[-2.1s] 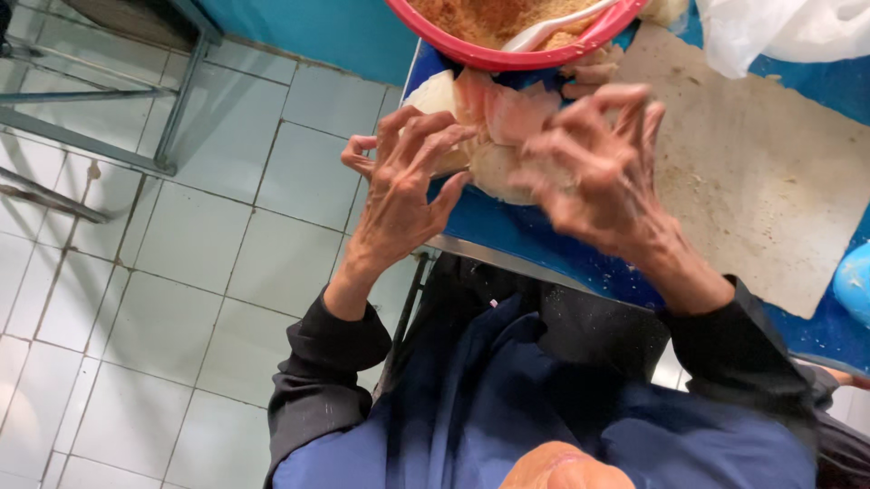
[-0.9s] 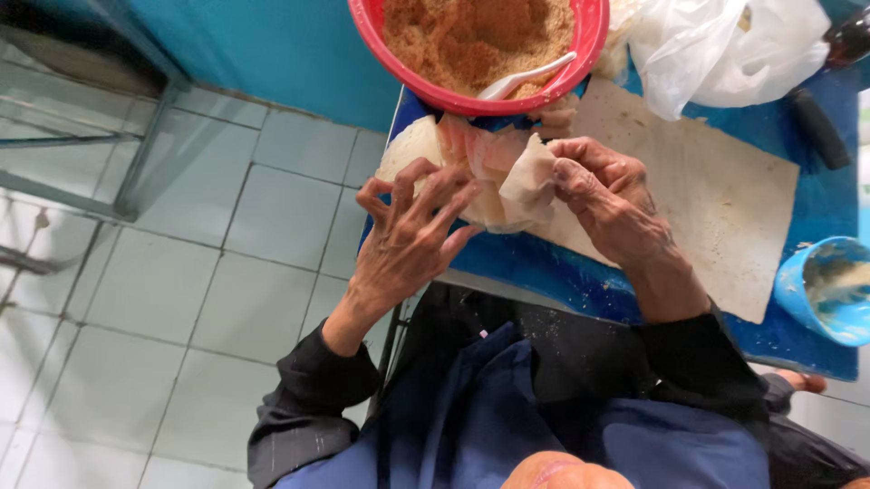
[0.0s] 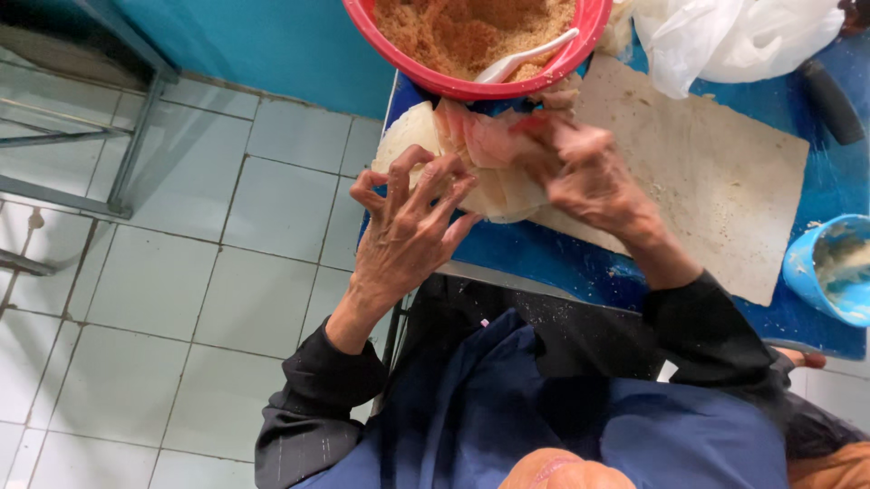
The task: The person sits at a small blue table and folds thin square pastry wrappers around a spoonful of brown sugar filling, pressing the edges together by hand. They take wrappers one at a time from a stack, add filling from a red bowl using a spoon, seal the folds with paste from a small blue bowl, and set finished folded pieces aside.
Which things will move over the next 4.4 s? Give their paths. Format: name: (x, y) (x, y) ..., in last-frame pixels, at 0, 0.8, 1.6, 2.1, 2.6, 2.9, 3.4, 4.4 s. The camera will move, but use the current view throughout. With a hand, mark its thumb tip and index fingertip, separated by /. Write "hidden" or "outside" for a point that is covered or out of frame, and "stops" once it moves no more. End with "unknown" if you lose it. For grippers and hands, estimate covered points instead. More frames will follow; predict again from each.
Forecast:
thin pastry wrapper: (533, 156) (542, 158) (653, 141) hidden hidden hidden hidden hidden
thin pastry wrapper: hidden hidden hidden hidden hidden hidden (511, 164) (647, 242)
left hand: (474, 219)/(470, 178) (492, 202)/(501, 163) (487, 188)/(481, 148) (488, 185)/(484, 151) (480, 180)/(488, 144) (475, 170)/(498, 126) (501, 180)/(500, 127) (519, 218)/(518, 197)
right hand: (524, 160)/(522, 136) (565, 152)/(560, 168) (658, 131)/(649, 120) unknown

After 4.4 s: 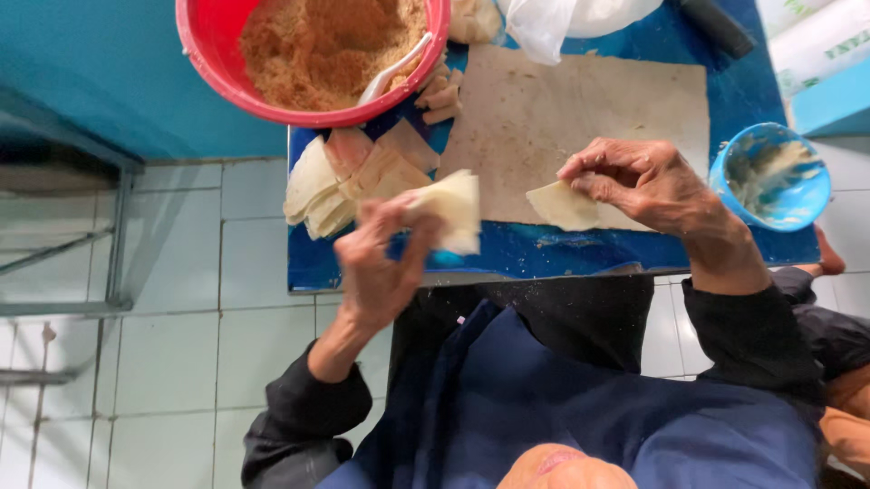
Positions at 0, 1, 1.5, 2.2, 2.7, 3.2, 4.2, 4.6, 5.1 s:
thin pastry wrapper: (561, 205) (563, 179) (563, 179) (563, 179) (557, 197) (570, 201) stops
thin pastry wrapper: (459, 224) (552, 204) hidden hidden hidden hidden hidden hidden hidden
thin pastry wrapper: (446, 204) (474, 205) (505, 193) (492, 198) (483, 158) (462, 160) stops
left hand: (431, 217)/(423, 199) (459, 213)/(464, 189) (472, 223)/(492, 181) (476, 205)/(485, 186) (483, 172)/(496, 140) (527, 228)/(536, 200) (529, 232)/(543, 204) (532, 231)/(544, 203) (526, 222)/(538, 197)
right hand: (577, 187)/(562, 175) (576, 204)/(558, 193) unknown

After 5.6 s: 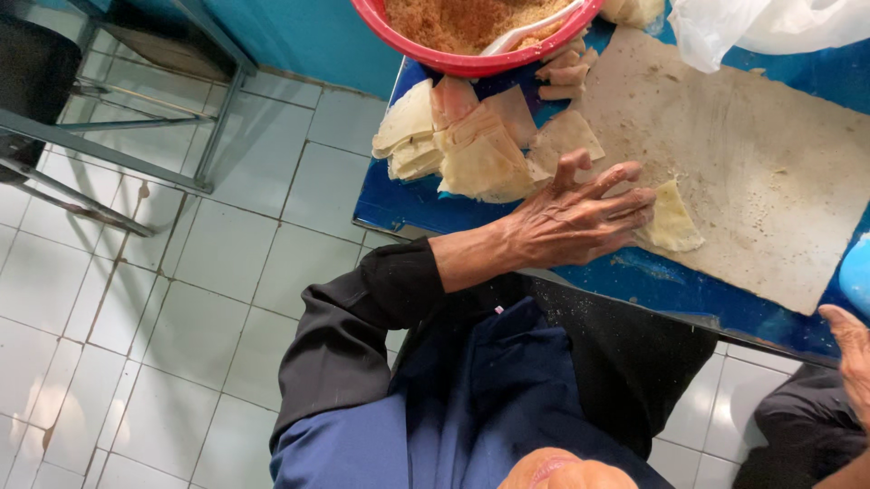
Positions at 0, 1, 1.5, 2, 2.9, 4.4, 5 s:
left hand: (620, 231)/(643, 209) (610, 243)/(632, 223) (606, 243)/(619, 230) (615, 245)/(630, 229) (614, 243)/(632, 227) (586, 232)/(601, 206) (595, 235)/(604, 205)
right hand: (817, 317)/(821, 295) (833, 312)/(857, 314) (802, 299)/(841, 302) (691, 220)/(685, 208) (703, 260)/(682, 234) (512, 52)/(521, 15) (645, 17)/(650, 2)

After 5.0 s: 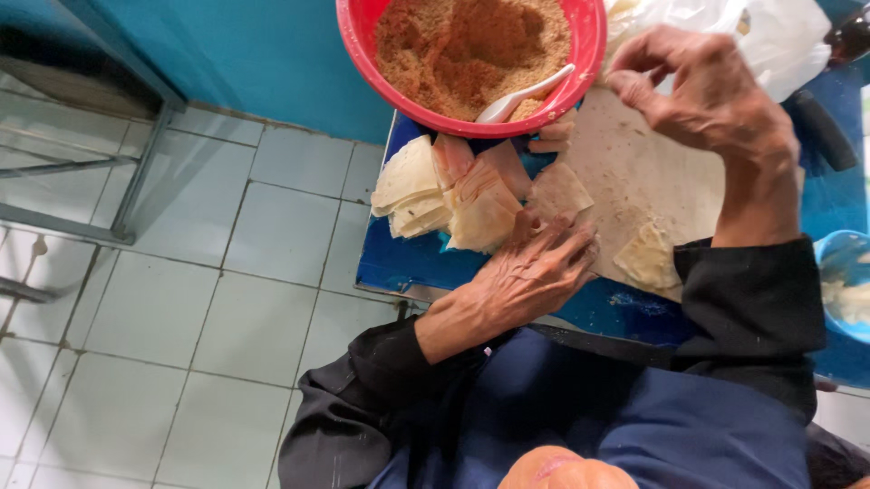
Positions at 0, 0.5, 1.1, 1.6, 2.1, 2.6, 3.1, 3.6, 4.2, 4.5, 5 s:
red plastic bowl of brown filling: (472, 49) (472, 49) (472, 49) (472, 49) (472, 49) (472, 49) (488, 31) (507, 45) (505, 56) (502, 61) (490, 60)
white plastic spoon: (519, 96) (519, 96) (519, 96) (519, 96) (519, 96) (519, 96) (518, 113) (518, 127) (554, 63) (558, 81) (602, 69)
bunch of small rolled pastries: (553, 132) (552, 126) (540, 149) (781, 37) hidden hidden hidden hidden hidden hidden hidden
left hand: (579, 276)/(584, 247) (579, 276)/(586, 244) (580, 276)/(586, 244) (569, 280)/(585, 250) (573, 285)/(585, 251) (587, 284)/(614, 239) (439, 107)/(348, 26) (456, 135)/(377, 39) (453, 137)/(379, 44) (455, 138)/(375, 48) (457, 127)/(366, 45)
right hand: (611, 82)/(612, 69) (529, 160)/(531, 78) (534, 167)/(527, 109) (726, 72)/(747, 52) (702, 61)/(711, 52) (648, 53)/(645, 31) (548, 121)/(536, 106) (541, 126)/(543, 100) (585, 79)/(600, 70) (591, 58)/(598, 75) (642, 53)/(631, 58)

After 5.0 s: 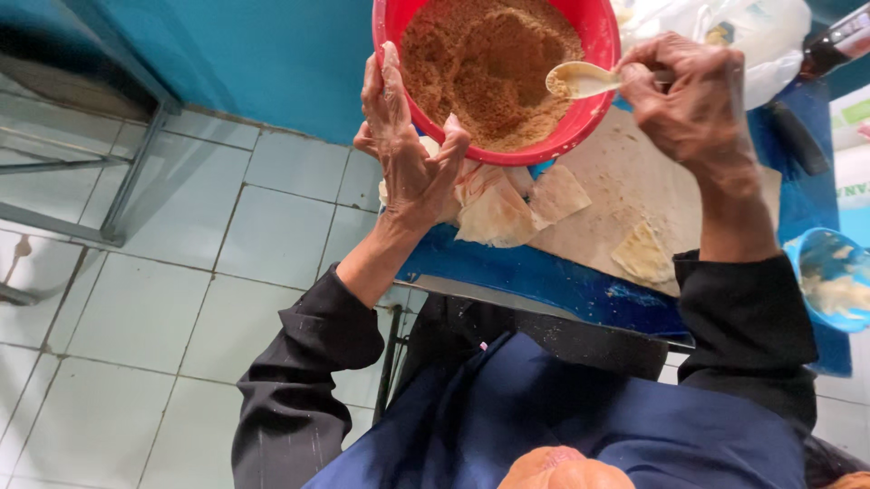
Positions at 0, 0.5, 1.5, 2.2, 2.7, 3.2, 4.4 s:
red plastic bowl of brown filling: (496, 68) (502, 67) (466, 79) stops
white plastic spoon: (595, 80) (547, 86) (654, 263) (656, 261) (678, 263) (525, 99) (510, 118)
left hand: (464, 130)/(382, 52) (466, 142)/(395, 50) (546, 269)/(550, 241) (583, 272)/(593, 263) (591, 276)/(599, 266) (589, 275)/(598, 261) (588, 273)/(591, 265)
right hand: (631, 66)/(621, 71) (579, 73)/(570, 81) (682, 269)/(680, 267) (696, 279)/(688, 269) (713, 275)/(709, 271) (591, 109)/(576, 100) (640, 287)/(647, 269)

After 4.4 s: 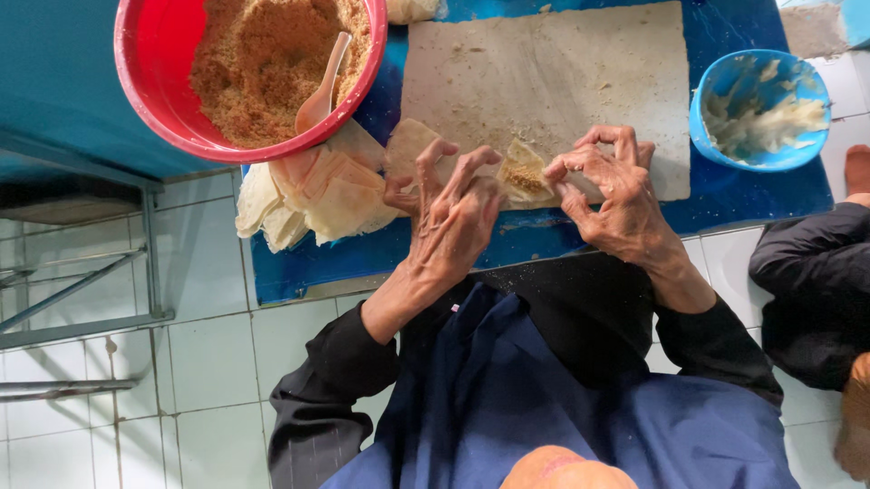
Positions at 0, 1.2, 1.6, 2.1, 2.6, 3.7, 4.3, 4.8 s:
left hand: (496, 202)/(492, 193) (509, 193)/(491, 177) (501, 193)/(495, 182) (500, 188)/(504, 165) (495, 193)/(491, 185) (495, 191)/(494, 182) (510, 197)/(500, 176) (509, 193)/(512, 183)
right hand: (561, 192)/(554, 173) (546, 202)/(538, 190) (542, 198)/(540, 186) (543, 198)/(536, 186) (545, 199)/(536, 189) (542, 196)/(534, 181) (543, 200)/(524, 187) (540, 201)/(534, 185)

